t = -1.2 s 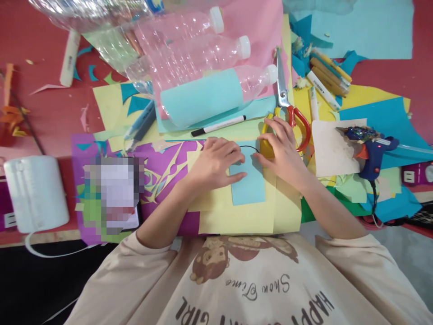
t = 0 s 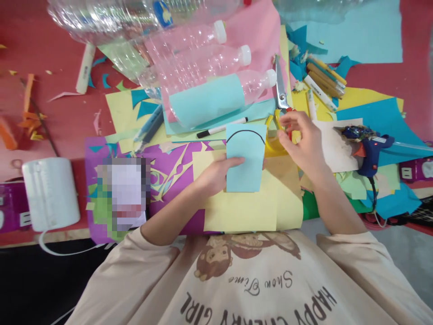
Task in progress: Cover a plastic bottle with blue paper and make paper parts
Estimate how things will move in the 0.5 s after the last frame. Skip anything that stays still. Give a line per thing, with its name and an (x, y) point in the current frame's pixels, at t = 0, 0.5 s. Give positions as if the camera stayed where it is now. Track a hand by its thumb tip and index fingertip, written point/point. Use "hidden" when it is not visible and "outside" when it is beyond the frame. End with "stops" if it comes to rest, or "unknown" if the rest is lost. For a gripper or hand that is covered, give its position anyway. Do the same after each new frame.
right hand: (279, 132)/(279, 124) (274, 124)/(284, 110)

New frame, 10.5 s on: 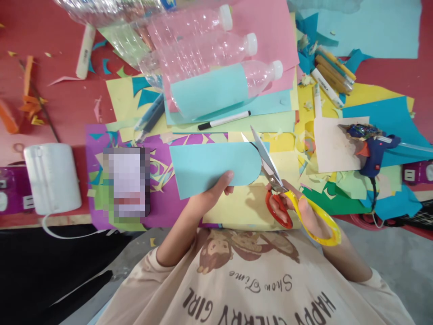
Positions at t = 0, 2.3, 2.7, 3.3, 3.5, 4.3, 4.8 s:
light blue paper strip: (216, 166) (212, 153) (208, 152) (196, 150) (199, 152) (255, 195) (265, 193)
scissors with red and yellow handles: (281, 188) hidden hidden (298, 165) stops
left hand: (229, 173)/(224, 195) (221, 166)/(218, 180) (218, 164)/(214, 173) (207, 163)/(203, 171) (209, 163)/(205, 172) (257, 201)/(244, 202) (249, 179)/(240, 190)

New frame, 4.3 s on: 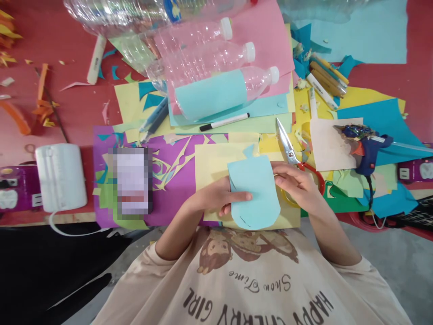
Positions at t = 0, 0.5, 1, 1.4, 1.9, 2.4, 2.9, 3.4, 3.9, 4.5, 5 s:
light blue paper strip: (254, 192) (263, 190) (265, 163) (251, 142) (243, 137) (238, 133) (239, 132) (237, 134) (239, 135) (246, 140) (251, 141)
scissors with red and yellow handles: (296, 162) (296, 162) (296, 162) (296, 162) (296, 162) (296, 162) (291, 161) (332, 172) (319, 157) (311, 159) (301, 159)
left hand: (255, 198)/(243, 200) (248, 177)/(240, 188) (240, 146)/(236, 143) (234, 138)/(224, 136) (244, 151)/(246, 138) (239, 148)/(240, 133) (239, 148)/(239, 134) (237, 151)/(239, 132) (237, 156)/(241, 135) (239, 161)/(246, 137) (241, 165)/(249, 142)
right hand: (274, 179)/(265, 176) (281, 170)/(272, 166) (270, 150)/(264, 139) (261, 152)/(260, 137) (258, 164)/(255, 134) (282, 165)/(279, 157) (293, 181)/(298, 160) (318, 186)/(324, 170) (315, 174)/(316, 152) (308, 175)/(309, 154) (298, 176)/(301, 156)

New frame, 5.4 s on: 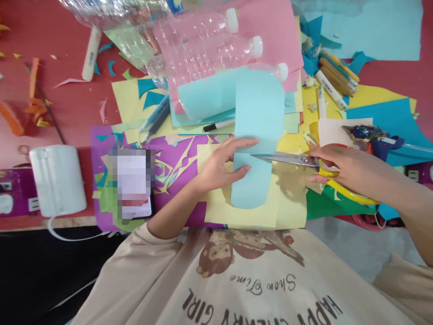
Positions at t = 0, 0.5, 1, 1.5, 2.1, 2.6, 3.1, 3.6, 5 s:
white marker with black cap: (226, 124) (226, 124) (226, 124) (226, 124) (226, 124) (226, 124) (226, 124) (226, 124) (228, 101)
light blue paper strip: (258, 143) (258, 143) (255, 142) (259, 145) (258, 146) (260, 146) (249, 138) (253, 143) (248, 175)
scissors with red and yellow handles: (313, 162) (315, 164) (312, 163) (307, 164) (307, 164) (300, 165) (304, 167) (316, 169) (312, 173)
plastic bottle wrapped in blue paper: (227, 91) (227, 91) (227, 91) (227, 91) (227, 91) (227, 91) (227, 91) (227, 91) (220, 72)
clear plastic bottle: (207, 60) (207, 60) (207, 60) (207, 60) (207, 60) (207, 60) (207, 60) (207, 60) (201, 45)
clear plastic bottle: (189, 32) (189, 32) (189, 32) (189, 32) (189, 32) (189, 32) (189, 32) (189, 32) (177, 22)
left hand: (247, 166)/(256, 143) (247, 165)/(257, 142) (247, 165)/(256, 142) (248, 167)/(259, 145) (248, 167)/(259, 143) (249, 167)/(261, 145) (243, 158)/(251, 135) (246, 155)/(250, 146) (225, 113)/(235, 110)
right hand: (307, 179)/(309, 160) (308, 179)/(309, 161) (307, 180)/(308, 161) (300, 180)/(303, 162) (299, 177)/(301, 161) (294, 177)/(296, 166) (300, 176)/(302, 165) (314, 181)/(316, 164) (271, 121)/(260, 126)

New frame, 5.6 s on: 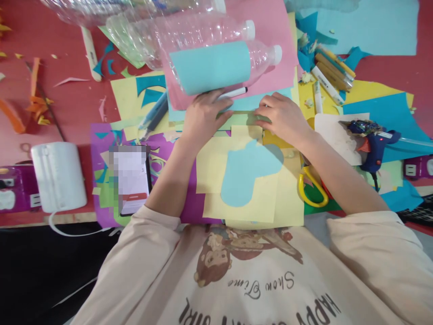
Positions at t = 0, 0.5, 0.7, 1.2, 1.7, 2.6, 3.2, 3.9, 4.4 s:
white marker with black cap: (227, 94) (226, 94) (226, 94) (226, 94) (226, 95) (225, 94) (224, 94) (220, 103) (220, 103)
light green paper sheet: (240, 119) (240, 119) (240, 119) (242, 115) (242, 117) (241, 116) (249, 119) (248, 121) (247, 131)
plastic bottle wrapped in blue paper: (221, 65) (221, 65) (221, 66) (221, 66) (222, 65) (222, 65) (219, 63) (219, 78) (219, 78)
left hand: (232, 113)/(233, 103) (230, 108)/(231, 104) (230, 108)/(232, 104) (228, 104)/(231, 103) (232, 112)/(235, 107) (229, 112)/(231, 107) (225, 110)/(233, 102) (252, 146)/(253, 135) (238, 144)/(242, 136)
right hand: (256, 115)/(254, 118) (254, 116)/(255, 122) (256, 115)/(256, 123) (260, 110)/(257, 120) (254, 115)/(254, 118) (257, 111)/(252, 117) (272, 121)/(266, 123) (262, 132)/(254, 130) (268, 156)/(259, 154)

